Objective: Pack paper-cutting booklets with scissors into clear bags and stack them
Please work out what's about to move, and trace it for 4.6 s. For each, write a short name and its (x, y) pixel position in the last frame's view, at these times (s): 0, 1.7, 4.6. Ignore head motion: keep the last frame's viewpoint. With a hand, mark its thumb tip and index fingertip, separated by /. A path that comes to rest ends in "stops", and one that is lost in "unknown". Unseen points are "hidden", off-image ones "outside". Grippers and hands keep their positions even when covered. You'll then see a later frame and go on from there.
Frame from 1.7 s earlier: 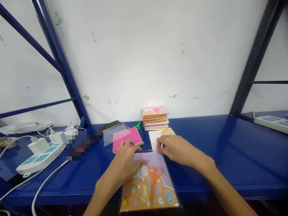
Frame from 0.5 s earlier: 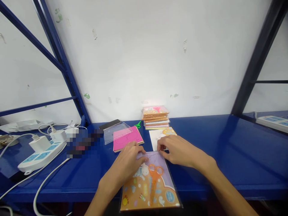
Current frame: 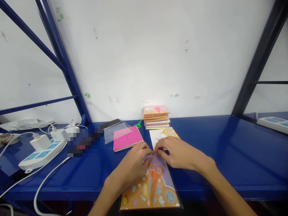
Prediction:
left hand: (150, 158)/(156, 157) (139, 160)/(143, 160) (132, 158)/(135, 156)
right hand: (162, 151)/(157, 155) (165, 153)/(165, 162) unknown

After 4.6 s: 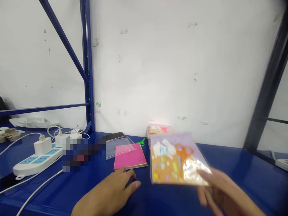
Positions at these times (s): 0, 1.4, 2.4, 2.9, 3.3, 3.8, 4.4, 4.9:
pink-topped stack of paper sheets: (130, 156) (130, 156) (133, 156) (132, 155) (133, 154) (135, 158) (124, 152) (139, 155)
left hand: (137, 183)/(138, 181) (131, 164)/(133, 161) (124, 153)/(123, 146) (118, 151)/(118, 145) (118, 150)/(118, 148) (127, 154)/(128, 156) (115, 157)/(113, 149) (134, 160)/(133, 145)

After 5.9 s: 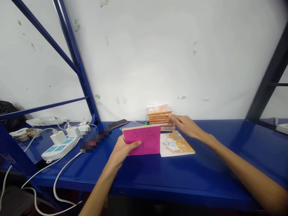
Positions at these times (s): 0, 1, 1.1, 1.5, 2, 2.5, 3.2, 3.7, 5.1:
pink-topped stack of paper sheets: (143, 140) (152, 149) (153, 148) (145, 139) (149, 140) (151, 141) (93, 121) (119, 134) (122, 143)
orange and white rabbit booklet cover: (176, 144) (179, 145) (181, 146) (164, 144) (159, 138) (159, 142) (108, 115) (127, 138) (129, 148)
clear plastic bag: (133, 125) (133, 125) (133, 125) (133, 125) (133, 125) (133, 125) (132, 129) (131, 157) (156, 177)
left hand: (145, 141)/(140, 133) (153, 146)/(152, 141) (154, 146)/(153, 142) (148, 140)/(146, 135) (149, 137)/(137, 127) (157, 146)/(153, 139) (105, 123)/(97, 115) (121, 136)/(117, 131) (124, 142)/(121, 136)
right hand: (171, 117)/(167, 124) (172, 118)/(171, 125) (171, 118)/(170, 125) (168, 126)/(163, 119) (159, 144)/(154, 137) (157, 148)/(152, 140) (138, 136)/(137, 130) (145, 155)/(147, 159) (153, 162)/(149, 153)

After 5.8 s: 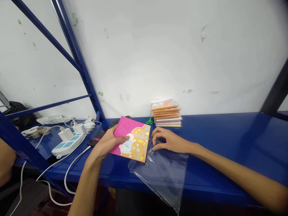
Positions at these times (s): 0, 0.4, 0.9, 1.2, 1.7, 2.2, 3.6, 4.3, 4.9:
pink-topped stack of paper sheets: (130, 139) (127, 137) (129, 142) (130, 144) (131, 144) (133, 146) (145, 118) (147, 135) (124, 133)
orange and white rabbit booklet cover: (136, 143) (134, 141) (136, 148) (137, 150) (138, 150) (140, 152) (148, 126) (147, 143) (125, 141)
clear plastic bag: (162, 174) (160, 169) (164, 167) (165, 168) (166, 167) (168, 168) (161, 147) (148, 141) (125, 134)
left hand: (132, 137)/(128, 129) (129, 137)/(126, 129) (129, 141)/(129, 130) (130, 142)/(130, 133) (131, 143)/(131, 132) (132, 145)/(134, 133) (130, 121)/(121, 112) (142, 125)/(134, 118) (112, 119)/(104, 114)
right hand: (153, 151)/(154, 147) (153, 146)/(155, 143) (154, 143)/(152, 134) (154, 139)/(153, 130) (156, 135)/(155, 127) (156, 134)/(155, 129) (161, 123)/(156, 121) (157, 127)/(152, 122) (143, 133)/(139, 126)

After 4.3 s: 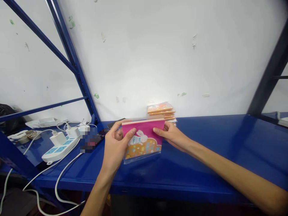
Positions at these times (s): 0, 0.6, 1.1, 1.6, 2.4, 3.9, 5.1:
pink-topped stack of paper sheets: (143, 138) (120, 136) (127, 140) (136, 142) (137, 144) (137, 145) (153, 159)
orange and white rabbit booklet cover: (143, 146) (120, 144) (127, 148) (136, 151) (136, 153) (136, 154) (153, 167)
clear plastic bag: (143, 144) (120, 138) (127, 141) (136, 143) (137, 144) (137, 145) (153, 159)
small green scissors: hidden (143, 126) (150, 143) (146, 136) (135, 120) (142, 143) (147, 167)
left hand: (137, 129)/(130, 121) (107, 123)/(100, 118) (119, 126)/(112, 122) (126, 126)/(124, 125) (126, 134)/(126, 125) (125, 131)/(126, 126) (144, 145)/(142, 137)
right hand: (152, 130)/(148, 125) (139, 136)/(135, 128) (146, 143)/(142, 142) unknown

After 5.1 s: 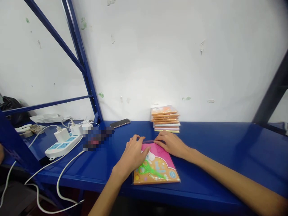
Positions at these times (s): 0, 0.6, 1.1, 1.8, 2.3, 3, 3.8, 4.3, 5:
pink-topped stack of paper sheets: (156, 162) (156, 163) (156, 163) (156, 164) (156, 163) (156, 163) (159, 162) (156, 166) (158, 169)
orange and white rabbit booklet cover: (156, 170) (156, 170) (156, 170) (156, 170) (156, 170) (156, 170) (160, 170) (156, 172) (159, 177)
clear plastic bag: (156, 162) (156, 163) (156, 164) (156, 164) (156, 164) (156, 163) (159, 162) (156, 167) (158, 171)
small green scissors: (150, 170) (150, 170) (151, 170) (151, 171) (151, 171) (151, 171) (155, 172) (151, 171) (153, 178)
left hand: (148, 147)/(146, 139) (145, 145)/(147, 148) (145, 150)/(150, 148) (144, 152)/(148, 150) (146, 153)/(150, 149) (146, 152)/(149, 149) (165, 188)/(159, 150) (143, 145)/(146, 139) (144, 146)/(145, 135)
right hand: (155, 141)/(154, 143) (162, 144)/(159, 146) (164, 145)/(156, 147) (163, 147)/(154, 149) (164, 145)/(156, 147) (165, 143)/(160, 145) (169, 138)/(165, 141) (159, 145)/(161, 145) (158, 142)/(158, 143)

